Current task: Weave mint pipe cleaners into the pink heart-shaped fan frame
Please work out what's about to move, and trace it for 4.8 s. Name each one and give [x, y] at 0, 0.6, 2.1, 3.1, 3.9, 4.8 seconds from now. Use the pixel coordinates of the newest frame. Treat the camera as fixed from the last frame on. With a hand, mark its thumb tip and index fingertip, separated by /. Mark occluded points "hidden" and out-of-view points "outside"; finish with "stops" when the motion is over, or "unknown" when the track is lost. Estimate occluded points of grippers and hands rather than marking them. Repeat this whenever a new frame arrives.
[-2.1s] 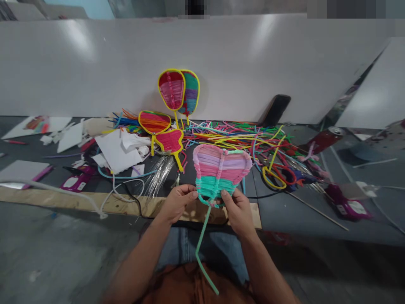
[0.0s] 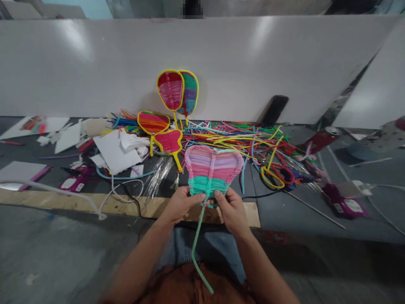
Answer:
pink and mint heart-shaped fan: [211, 172] [201, 168] [198, 167] [200, 167] [200, 165] [200, 173]
left hand: [208, 196]/[211, 192] [205, 189]/[205, 186] [207, 187]/[205, 184] [205, 188]/[206, 184] [202, 192]/[197, 182] [199, 189]/[197, 186]
right hand: [216, 192]/[212, 192] [220, 192]/[226, 178] [210, 190]/[207, 188] [219, 179]/[213, 179] [233, 178]/[234, 173] [213, 193]/[208, 189]

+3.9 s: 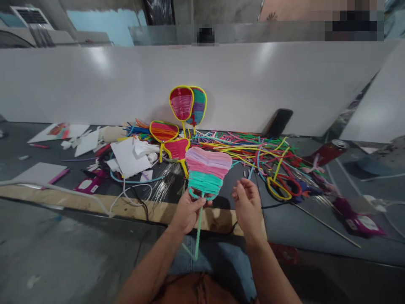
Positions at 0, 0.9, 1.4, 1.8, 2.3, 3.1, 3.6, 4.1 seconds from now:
pink and mint heart-shaped fan: [206, 171] [206, 180] [205, 182] [196, 179] [202, 188] [207, 191] stops
mint pipe cleaner: hidden hidden hidden hidden hidden [295, 96] [233, 211] [241, 207]
left hand: [208, 197]/[203, 188] [205, 195]/[203, 192] [205, 197]/[203, 194] [198, 191]/[196, 189] [196, 196]/[189, 184] [196, 206]/[197, 197] [197, 212]/[200, 208] [203, 212]/[206, 209]
right hand: [238, 185]/[239, 180] [218, 199]/[214, 196] [218, 195]/[215, 202] [223, 178]/[218, 182] [220, 137]/[221, 135] [277, 114]/[275, 115] [269, 219]/[263, 216] [280, 220]/[272, 216]

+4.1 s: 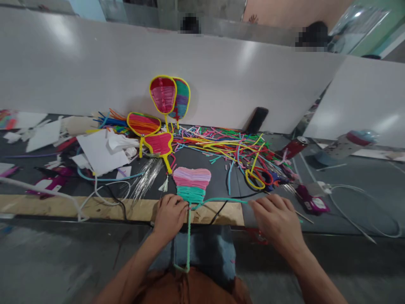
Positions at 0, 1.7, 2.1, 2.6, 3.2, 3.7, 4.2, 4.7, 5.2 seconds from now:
mint pipe cleaner: [221, 199] [218, 192] [215, 192] [227, 197] [244, 217] hidden hidden hidden hidden
bunch of yellow pipe cleaners: [215, 143] [232, 115] [222, 138] stops
right hand: [255, 208]/[248, 205] [232, 130]/[234, 127] [211, 191]/[207, 187] [212, 204]/[210, 204] [214, 206]/[214, 208] [212, 210]/[207, 209] [211, 209]/[205, 207] stops

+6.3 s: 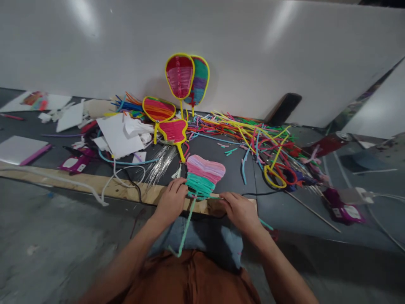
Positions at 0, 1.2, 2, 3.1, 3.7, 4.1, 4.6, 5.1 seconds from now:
mint pipe cleaner: [218, 197] [245, 203] [249, 217] [223, 202] [210, 196] [213, 196] [211, 189] [209, 182]
left hand: [185, 192]/[189, 192] [185, 193]/[192, 193] [185, 191]/[191, 190] [185, 180]/[185, 179] [184, 188]/[191, 184] [189, 188]/[191, 188] [188, 189]/[194, 184] [195, 183]/[197, 182]
right hand: [222, 200]/[220, 198] [218, 199]/[207, 188] [209, 191]/[199, 180] [193, 190]/[192, 187] [195, 194]/[190, 187] [219, 201]/[217, 194] [216, 189]/[213, 188] [211, 184]/[207, 184]

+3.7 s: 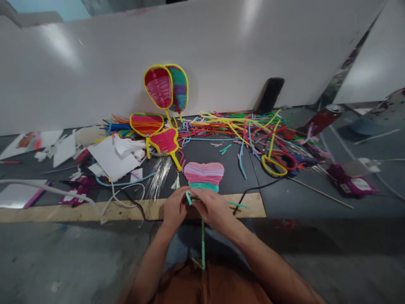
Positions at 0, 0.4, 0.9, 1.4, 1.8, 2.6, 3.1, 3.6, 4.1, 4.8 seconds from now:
pink and mint heart-shaped fan: [203, 181] [204, 182] [203, 179] [202, 177] [201, 176] [202, 177] [202, 177] [200, 173] [201, 166] [200, 165]
mint pipe cleaner: [212, 201] [215, 200] [212, 193] [209, 186] [205, 181] [207, 183] [212, 192] [211, 188] stops
left hand: [185, 197]/[192, 192] [190, 197]/[193, 196] [190, 198]/[194, 192] [195, 190]/[198, 188] [195, 188]/[199, 188] [200, 190]/[204, 182] [194, 182]/[194, 189] [185, 182]/[188, 182] [182, 180]/[182, 182] [198, 185]/[191, 180]
right hand: [196, 203]/[190, 196] [222, 204]/[219, 197] [217, 192]/[214, 191] [211, 188]/[208, 189] [206, 189]/[203, 189] [206, 187]/[202, 186] [215, 188]/[217, 190] [218, 187]/[221, 191] [216, 187]/[222, 191] [216, 189]/[219, 189]

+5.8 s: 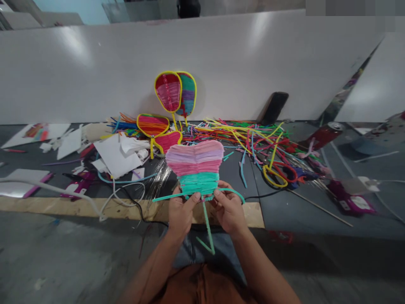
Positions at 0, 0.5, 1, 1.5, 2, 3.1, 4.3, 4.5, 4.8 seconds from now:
pink and mint heart-shaped fan: [197, 170] [201, 171] [212, 169] [210, 171] [209, 170] [208, 169] [203, 169] [199, 169] [196, 168]
mint pipe cleaner: [204, 193] [200, 193] [208, 194] [210, 195] [215, 196] [219, 194] [218, 193] [216, 190] [213, 190]
left hand: [201, 192]/[195, 184] [200, 192]/[196, 183] [192, 190]/[189, 185] [189, 188]/[187, 188] [191, 189]/[189, 186] [195, 189]/[192, 189] [197, 189]/[199, 186] [195, 190]/[196, 186] [193, 189]/[193, 184]

